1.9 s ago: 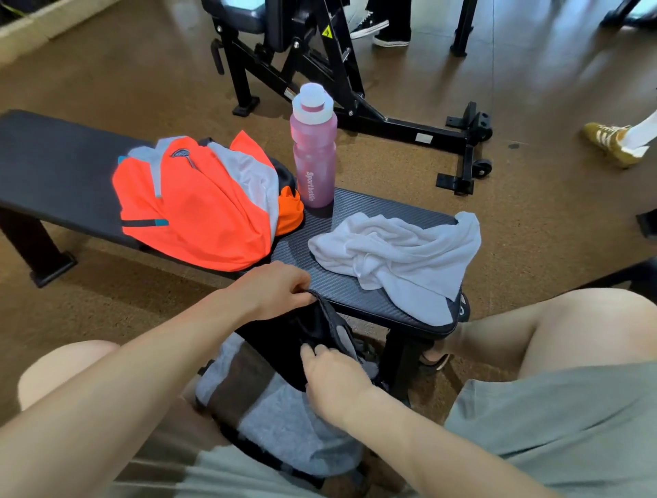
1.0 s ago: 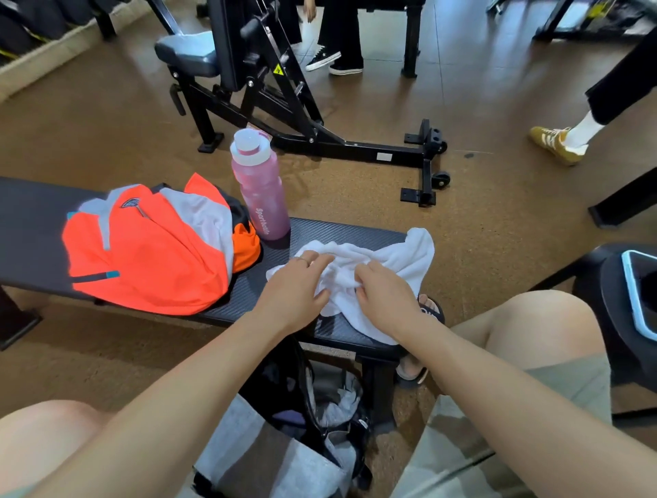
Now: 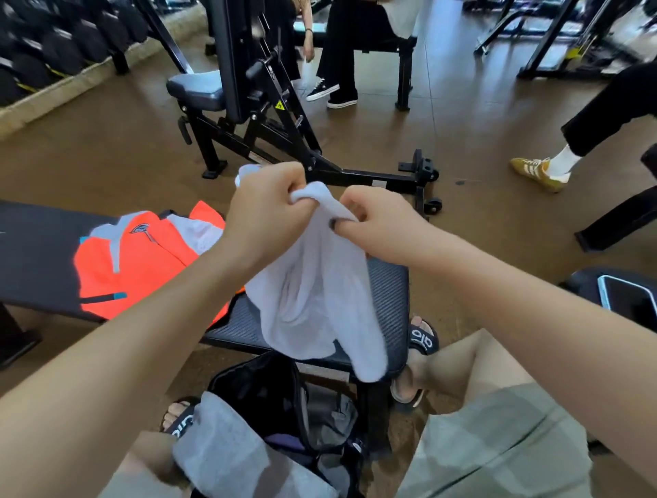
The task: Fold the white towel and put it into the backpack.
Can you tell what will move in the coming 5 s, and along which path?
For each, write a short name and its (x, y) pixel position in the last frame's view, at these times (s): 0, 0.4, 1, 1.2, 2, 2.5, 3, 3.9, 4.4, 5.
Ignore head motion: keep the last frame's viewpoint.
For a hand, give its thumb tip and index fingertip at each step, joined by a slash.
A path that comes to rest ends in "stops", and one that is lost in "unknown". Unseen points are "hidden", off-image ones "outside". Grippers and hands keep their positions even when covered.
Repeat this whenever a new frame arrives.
white towel: (313, 279) (329, 286) (333, 277) (336, 269) (309, 283) (322, 285) (330, 281) (309, 314) (321, 312) (326, 305)
left hand: (302, 193)/(287, 202) (313, 240)/(324, 229) (323, 198)/(305, 224) (308, 211)/(294, 224) (269, 252)/(248, 261) (270, 270)/(247, 278) (260, 285)/(269, 272) (301, 253)/(279, 271) (303, 265)/(311, 259) (306, 252)/(301, 249)
right hand: (332, 220)/(338, 221) (361, 196)/(345, 194) (359, 173)/(335, 170) (363, 166)/(343, 163) (387, 233)/(399, 236) (416, 213)/(407, 217) (427, 193)/(429, 203) (317, 270)/(311, 275) (338, 270)/(342, 277) (332, 251)/(341, 257)

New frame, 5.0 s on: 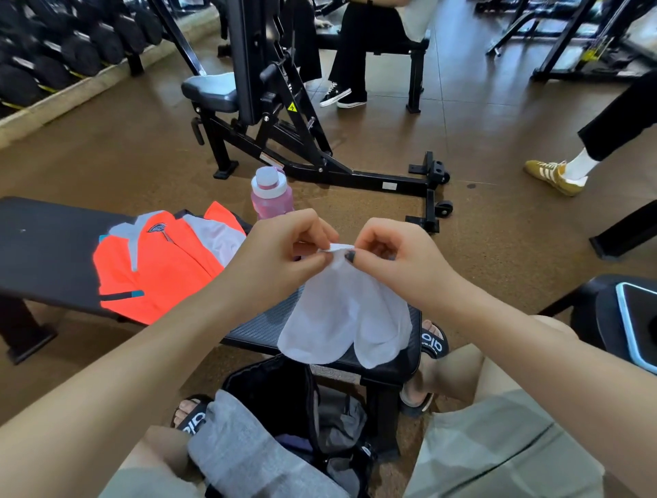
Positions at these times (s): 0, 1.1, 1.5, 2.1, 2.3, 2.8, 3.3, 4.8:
white towel: (344, 308) (360, 293) (371, 282) (368, 267) (347, 251) (332, 241) (341, 255) (338, 298)
left hand: (324, 255)/(319, 252) (338, 251)/(339, 242) (341, 269)/(325, 276) (281, 271)/(274, 275) (262, 217)/(249, 222) (240, 214)/(233, 209) (228, 215)/(235, 216) (341, 235)/(323, 244)
right hand: (350, 255)/(359, 260) (386, 220)/(374, 227) (389, 197)/(381, 208) (438, 179)/(430, 187) (449, 170)/(440, 174) (448, 176)/(435, 177) (450, 185)/(443, 190) (341, 230)/(331, 240)

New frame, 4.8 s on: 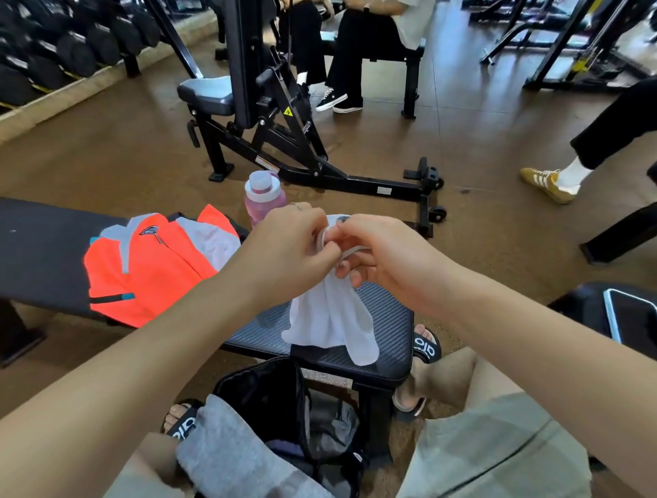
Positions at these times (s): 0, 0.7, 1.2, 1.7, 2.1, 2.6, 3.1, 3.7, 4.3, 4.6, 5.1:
white towel: (328, 303) (308, 297) (318, 300) (309, 300) (316, 302) (334, 275) (337, 243) (356, 201) (350, 304) (347, 313) (349, 312)
left hand: (332, 240)/(314, 248) (294, 247)/(314, 250) (287, 252)/(303, 261) (282, 247)/(303, 253) (274, 256)/(293, 260) (282, 228)/(296, 225) (275, 203)/(291, 185) (304, 227)/(313, 220) (332, 337)/(326, 327) (317, 268)/(317, 260) (335, 250)/(339, 254)
right hand: (332, 235)/(322, 245) (366, 269)/(337, 269) (373, 286)/(374, 264) (368, 304)/(346, 290) (367, 281)/(378, 273) (378, 221)/(397, 223) (391, 205)/(396, 195) (413, 216)/(411, 209) (386, 366)/(395, 367) (351, 295)/(350, 276) (348, 295)/(350, 269)

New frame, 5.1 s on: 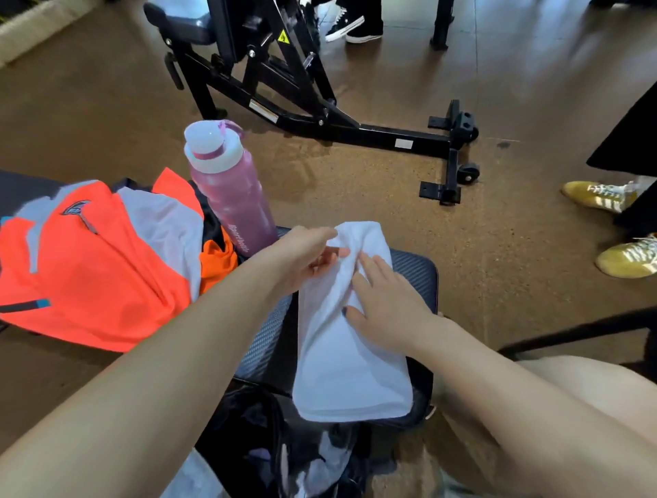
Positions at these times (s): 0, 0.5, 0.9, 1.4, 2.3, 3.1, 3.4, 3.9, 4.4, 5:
left hand: (332, 237)/(337, 242) (347, 240)/(347, 232) (316, 238)/(311, 217) (296, 239)/(300, 224) (314, 264)/(312, 230) (293, 253)/(295, 231) (323, 285)/(315, 249) (330, 285)/(318, 244) (341, 262)/(327, 225) (327, 434)/(325, 384)
right hand: (347, 301)/(352, 262) (349, 307)/(350, 266) (351, 305)/(349, 261) (355, 304)/(340, 260) (359, 325)/(327, 289) (378, 426)/(342, 417) (349, 348)/(349, 302) (352, 346)/(359, 294) (346, 332)/(354, 285) (389, 440)/(365, 348)

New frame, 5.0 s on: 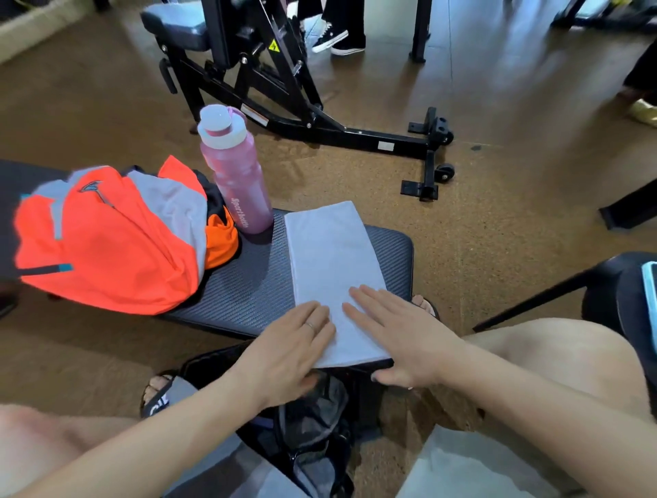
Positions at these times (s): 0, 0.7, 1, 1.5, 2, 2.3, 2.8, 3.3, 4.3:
white towel: (335, 279) (336, 281) (332, 273) (332, 264) (333, 265) (333, 265) (331, 259) (331, 277) (336, 293)
left hand: (320, 375)/(317, 334) (293, 354)/(309, 339) (304, 306)/(300, 298) (304, 277)/(304, 283) (308, 284)/(301, 285) (305, 296)/(318, 288) (309, 320)/(310, 300) (296, 290)/(299, 279) (313, 304)/(306, 292)
right hand: (372, 378)/(352, 304) (372, 345)/(349, 312) (368, 299)/(393, 315) (372, 272)/(381, 291) (375, 276)/(387, 288) (381, 281)/(377, 280) (374, 305)/(371, 294) (365, 270)/(371, 265) (360, 301)/(355, 286)

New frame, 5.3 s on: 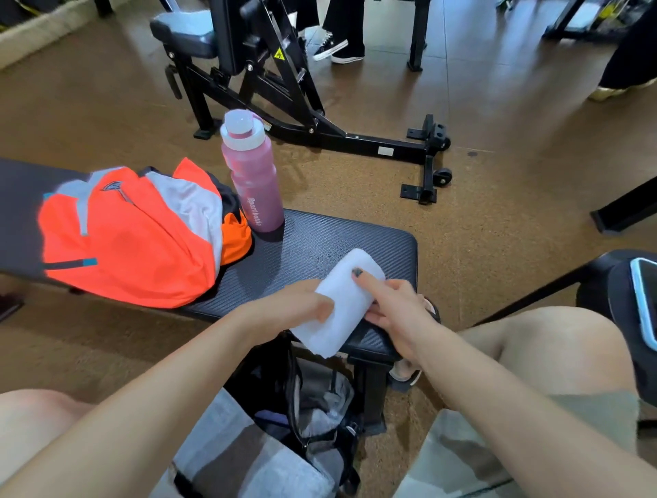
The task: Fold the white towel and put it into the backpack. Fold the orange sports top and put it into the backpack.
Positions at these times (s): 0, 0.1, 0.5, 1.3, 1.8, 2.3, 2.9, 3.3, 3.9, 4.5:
white towel: (341, 301) (333, 296) (249, 362) (232, 416) (244, 419) (262, 419) stops
orange and white sports top: (133, 236) (133, 236) (133, 236) (133, 236) (133, 236) (134, 231) (137, 230) (114, 226) (271, 294) (330, 330)
gray and black backpack: (267, 429) (267, 429) (252, 458) (254, 455) (257, 450) (261, 437) stops
left hand: (324, 315)/(334, 311) (313, 320)/(335, 306) (216, 384)/(215, 382) (199, 422)/(235, 383) (205, 418)/(213, 397) (193, 298)/(178, 267) (196, 263)/(191, 269) (70, 190)/(69, 209) (250, 302)/(225, 261) (313, 279)/(298, 267)
right hand: (353, 272)/(366, 284) (333, 284)/(327, 285) (237, 364)/(256, 342) (239, 433)/(236, 389) (250, 443)/(259, 396) (222, 303)/(219, 295) (239, 286)/(244, 265) (208, 219)/(205, 238) (338, 260)/(312, 250) (403, 272)/(393, 242)

